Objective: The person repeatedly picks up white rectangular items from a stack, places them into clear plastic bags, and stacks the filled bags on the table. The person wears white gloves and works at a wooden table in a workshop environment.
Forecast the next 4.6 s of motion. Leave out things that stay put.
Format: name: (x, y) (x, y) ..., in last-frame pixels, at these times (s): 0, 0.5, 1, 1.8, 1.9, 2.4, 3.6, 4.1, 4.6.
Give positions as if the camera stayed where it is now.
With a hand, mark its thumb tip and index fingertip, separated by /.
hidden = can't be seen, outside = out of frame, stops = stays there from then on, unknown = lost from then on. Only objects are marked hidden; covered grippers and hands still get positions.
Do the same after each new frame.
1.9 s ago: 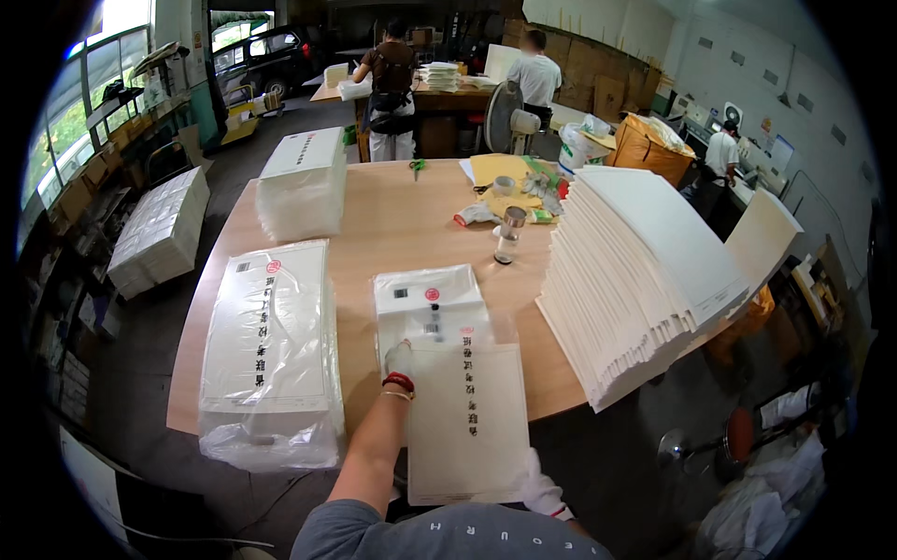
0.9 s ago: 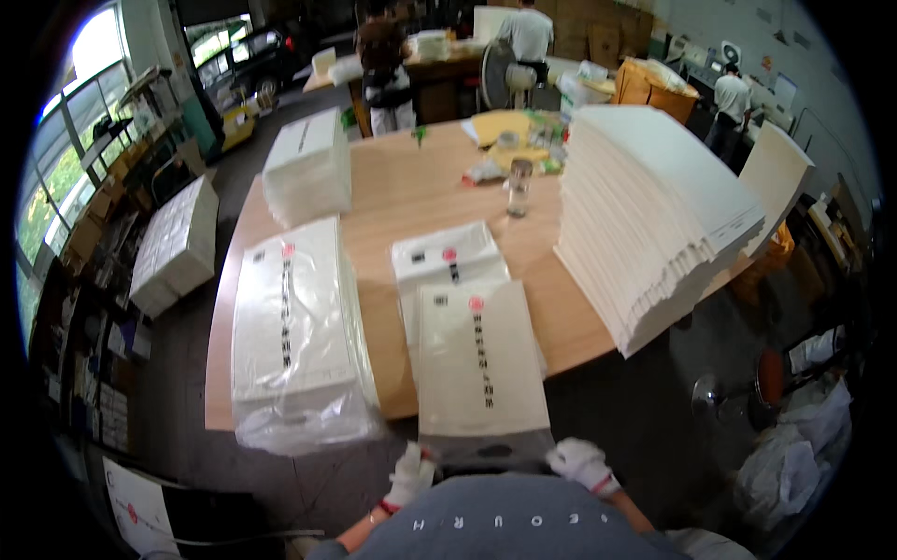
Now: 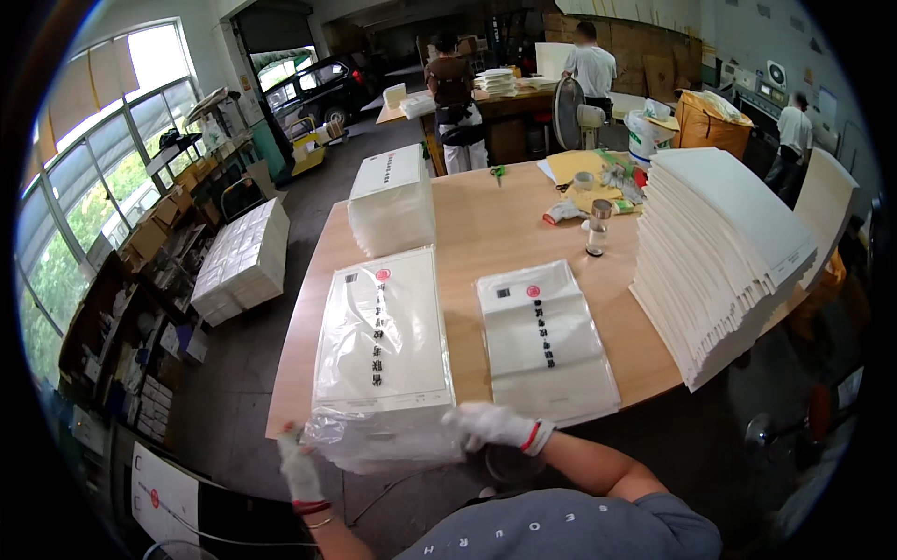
clear printed plastic bag: (545, 343) (545, 343) (545, 343) (551, 343) (544, 342) (548, 339) (579, 340) (547, 344) (549, 337)
white rectangular paper sheet: (736, 207) (736, 207) (736, 207) (736, 207) (736, 207) (736, 207) (710, 327) (649, 366) (561, 379)
left hand: (296, 429)/(294, 416) (314, 368)/(328, 379) (400, 462)/(388, 436) (551, 371)/(550, 374) (532, 349)/(536, 353) (574, 325)/(572, 308) (665, 388)/(675, 348) (569, 356)/(560, 330) (587, 394)/(589, 374)
right hand: (451, 413)/(447, 415) (411, 323)/(428, 324) (469, 472)/(468, 444) (561, 379)/(559, 383) (574, 383)/(580, 383) (556, 371)/(556, 358) (786, 351)/(773, 343) (654, 429)/(662, 417) (609, 372)/(625, 361)

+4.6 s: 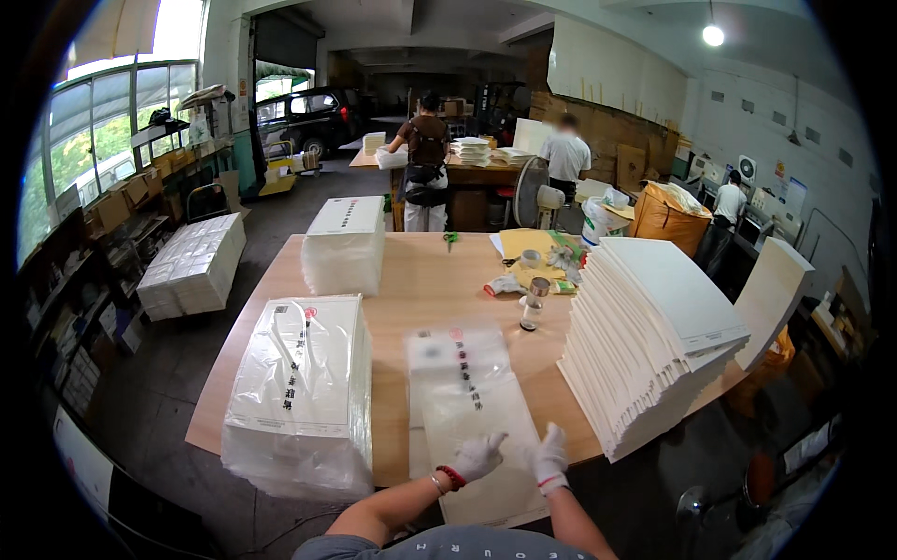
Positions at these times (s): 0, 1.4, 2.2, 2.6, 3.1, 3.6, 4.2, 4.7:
clear printed plastic bag: (469, 399) (468, 458) (295, 365) stops
white rectangular paper sheet: (479, 441) (468, 455) (296, 360) stops
white rectangular paper sheet: (676, 291) (676, 291) (676, 291) (676, 291) (676, 291) (676, 291) (676, 284) (630, 411)
left hand: (503, 456)/(506, 437) (435, 513)/(439, 511) (369, 507)/(372, 502) (473, 455)/(467, 456) (455, 395)/(459, 397) (495, 404)/(489, 384) (586, 427)/(592, 406) (560, 472)/(577, 423)
right hand: (526, 438)/(543, 429) (521, 508)/(512, 500) (432, 504)/(427, 500) (497, 508)/(491, 507) (508, 446)/(516, 441) (489, 446)/(486, 439) (703, 323)/(702, 315) (686, 442)/(669, 441)

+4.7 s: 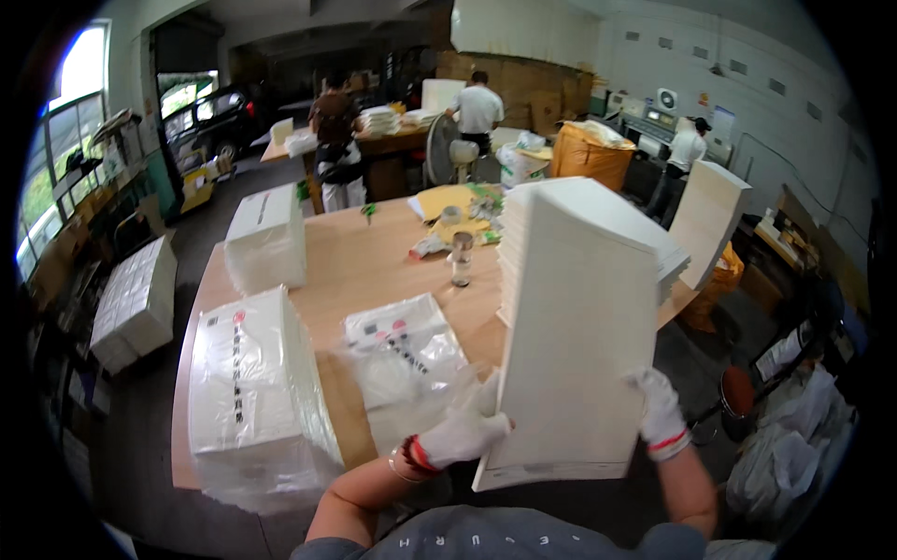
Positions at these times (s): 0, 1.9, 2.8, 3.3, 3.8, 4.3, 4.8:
clear printed plastic bag: (406, 364) (415, 369) (433, 426) (279, 369) (242, 372) stops
white rectangular paper sheet: (575, 350) (436, 412) (433, 426) (277, 355) (241, 367) stops
left hand: (514, 426)/(519, 372) (387, 398)/(386, 394) (403, 500)/(397, 497) (229, 463)/(242, 464) (353, 513)/(351, 511) (428, 427)/(430, 427) (413, 371)/(409, 373)
right hand: (642, 371)/(624, 373) (473, 383)/(481, 370) (520, 493)/(518, 481) (363, 426)/(350, 425) (410, 484)/(404, 483) (463, 448)/(458, 447) (450, 399)/(455, 387)

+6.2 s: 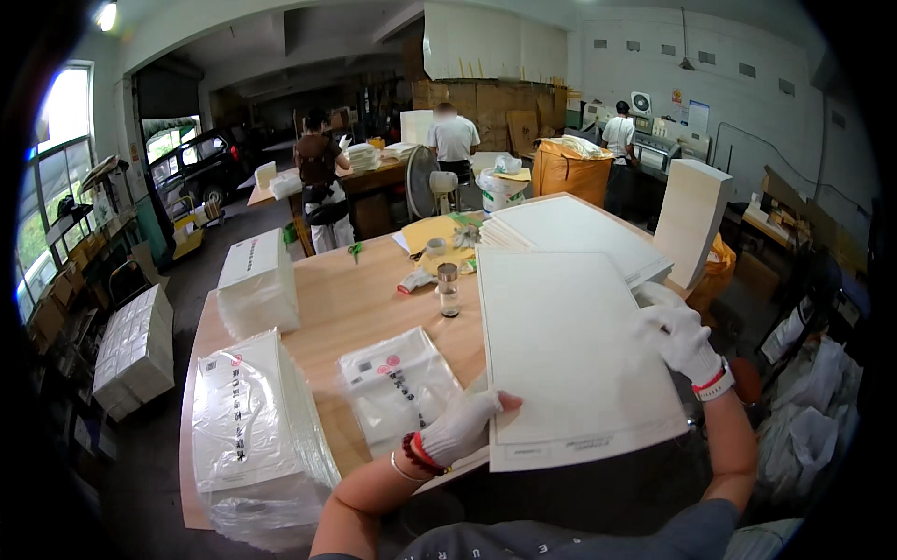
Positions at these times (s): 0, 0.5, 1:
clear printed plastic bag: (402, 392) (405, 404) (421, 388)
white rectangular paper sheet: (575, 361) (567, 385) (466, 430)
left hand: (520, 401)/(530, 381) (455, 428)/(442, 396) (484, 437)/(478, 420)
right hand: (640, 334)/(637, 327) (538, 442)/(550, 424) (477, 448)/(493, 433)

